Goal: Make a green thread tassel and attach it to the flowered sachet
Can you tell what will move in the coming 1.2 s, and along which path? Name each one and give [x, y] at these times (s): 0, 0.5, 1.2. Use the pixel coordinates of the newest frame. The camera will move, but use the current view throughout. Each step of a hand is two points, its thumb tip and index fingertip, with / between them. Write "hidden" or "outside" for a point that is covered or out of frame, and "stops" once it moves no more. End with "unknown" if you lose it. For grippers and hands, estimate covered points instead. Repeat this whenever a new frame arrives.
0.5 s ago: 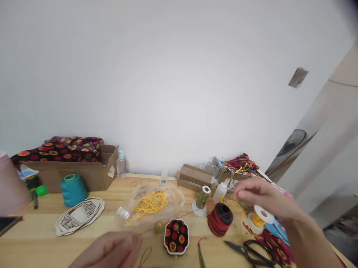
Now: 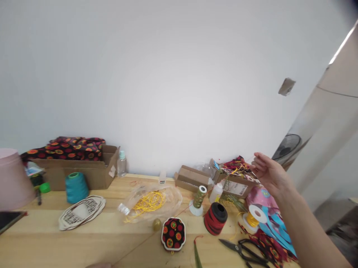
length of red thread: [147, 239] [229, 182] [229, 119]
right hand: [257, 152]/[257, 156] [226, 164]/[223, 172] [252, 152]/[245, 157]

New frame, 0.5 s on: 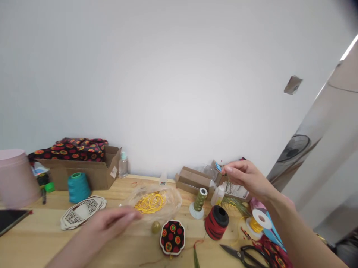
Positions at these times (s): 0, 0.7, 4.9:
length of red thread: [228, 186] [227, 120] [191, 266]
left hand: [136, 216]/[138, 221] [224, 113]/[228, 119] unknown
right hand: [225, 168]/[222, 176] [252, 156]/[245, 160] [203, 255]/outside

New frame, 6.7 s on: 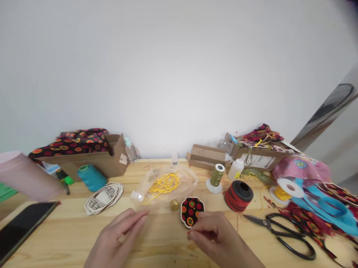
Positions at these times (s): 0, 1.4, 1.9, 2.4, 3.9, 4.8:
length of red thread: [168, 223] [192, 205] [192, 207] [177, 218] [190, 238] [156, 241]
left hand: [150, 227]/[153, 217] [180, 195]/[182, 195] [180, 199]/[180, 200] [156, 214]/[149, 221] [173, 254]/[163, 261] unknown
right hand: [190, 232]/[192, 247] [205, 216]/[198, 224] [210, 215]/[201, 222] [214, 214]/[207, 212] [213, 212]/[213, 224] [199, 240]/[198, 250]

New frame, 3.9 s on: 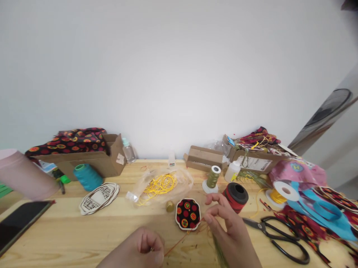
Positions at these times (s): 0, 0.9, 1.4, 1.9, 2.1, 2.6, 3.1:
length of red thread: [182, 239] [148, 242] [151, 242] [159, 245] [178, 254] [192, 243] [194, 238]
right hand: [205, 214]/[206, 225] [191, 241]/[191, 251] [198, 231]/[200, 242] [188, 246]/[188, 254] [184, 247]/[184, 253] [199, 240]/[198, 244] [198, 238]/[194, 239]

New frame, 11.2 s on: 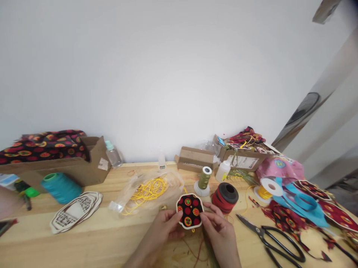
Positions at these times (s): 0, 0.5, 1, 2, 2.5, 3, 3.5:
length of red thread: [198, 252] [194, 259] [193, 260] [193, 257] [196, 258] stops
left hand: [186, 211]/[188, 219] [182, 210]/[188, 214] [183, 211]/[187, 217] [181, 209]/[185, 216] [186, 226]/[185, 238] [183, 233]/[174, 249] [188, 225]/[191, 238]
right hand: [202, 215]/[199, 216] [204, 229]/[199, 235] [197, 223]/[195, 234] [196, 226]/[192, 219] [194, 224]/[190, 222] [192, 220]/[189, 219] [191, 221]/[189, 219]

